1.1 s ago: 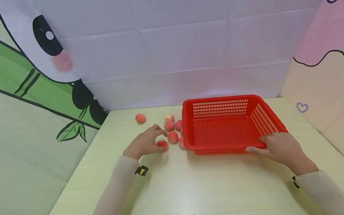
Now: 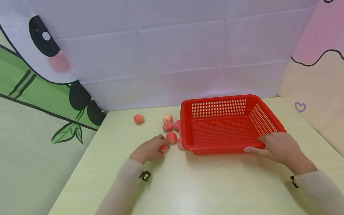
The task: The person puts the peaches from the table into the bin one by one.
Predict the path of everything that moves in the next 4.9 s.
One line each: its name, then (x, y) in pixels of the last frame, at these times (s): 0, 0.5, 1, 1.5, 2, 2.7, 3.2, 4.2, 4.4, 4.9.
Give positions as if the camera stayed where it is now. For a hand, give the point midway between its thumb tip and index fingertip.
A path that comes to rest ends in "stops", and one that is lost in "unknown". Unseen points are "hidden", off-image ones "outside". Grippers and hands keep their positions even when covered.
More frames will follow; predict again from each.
small red peach: (162, 148) (163, 146) (164, 139) (166, 132) (168, 124) (185, 109) (197, 101) (209, 99) (210, 99) (219, 98)
left hand: (162, 152) (161, 149) (157, 142) (157, 133) (166, 126) (182, 111) (195, 104) (206, 102) (207, 102) (216, 101)

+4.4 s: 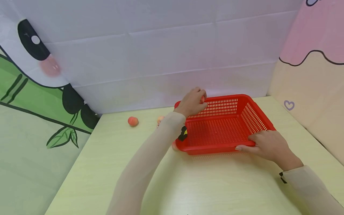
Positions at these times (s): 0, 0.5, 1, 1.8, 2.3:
small red peach: (202, 99) (212, 98) (222, 102) (229, 108) (230, 110)
left hand: (200, 102) (209, 101) (217, 104) (226, 111) (226, 110)

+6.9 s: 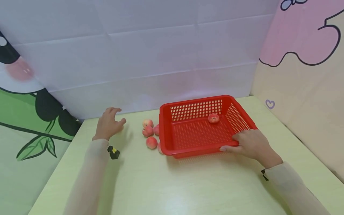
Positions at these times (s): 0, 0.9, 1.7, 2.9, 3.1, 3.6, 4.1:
left hand: (119, 115) (123, 121) (125, 125) (120, 131) stops

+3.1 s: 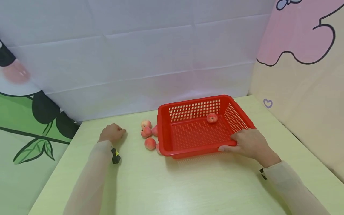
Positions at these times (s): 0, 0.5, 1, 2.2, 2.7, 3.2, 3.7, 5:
left hand: (119, 134) (118, 135) (117, 134) (127, 107) (141, 101) (153, 100) (163, 99) (183, 105)

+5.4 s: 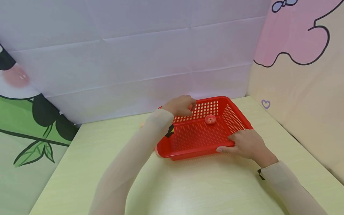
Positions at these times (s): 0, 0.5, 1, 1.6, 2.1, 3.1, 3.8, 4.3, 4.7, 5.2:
small red peach: (191, 107) (198, 111) (197, 117) (197, 119) (198, 119) (199, 119) stops
left hand: (186, 112) (195, 116) (197, 112) (195, 117) (197, 117) (196, 115) (197, 119) stops

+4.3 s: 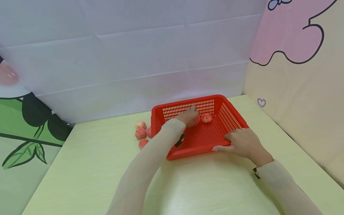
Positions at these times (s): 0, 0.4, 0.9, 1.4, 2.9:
left hand: (193, 119) (194, 117) (194, 118) (194, 118) (188, 67)

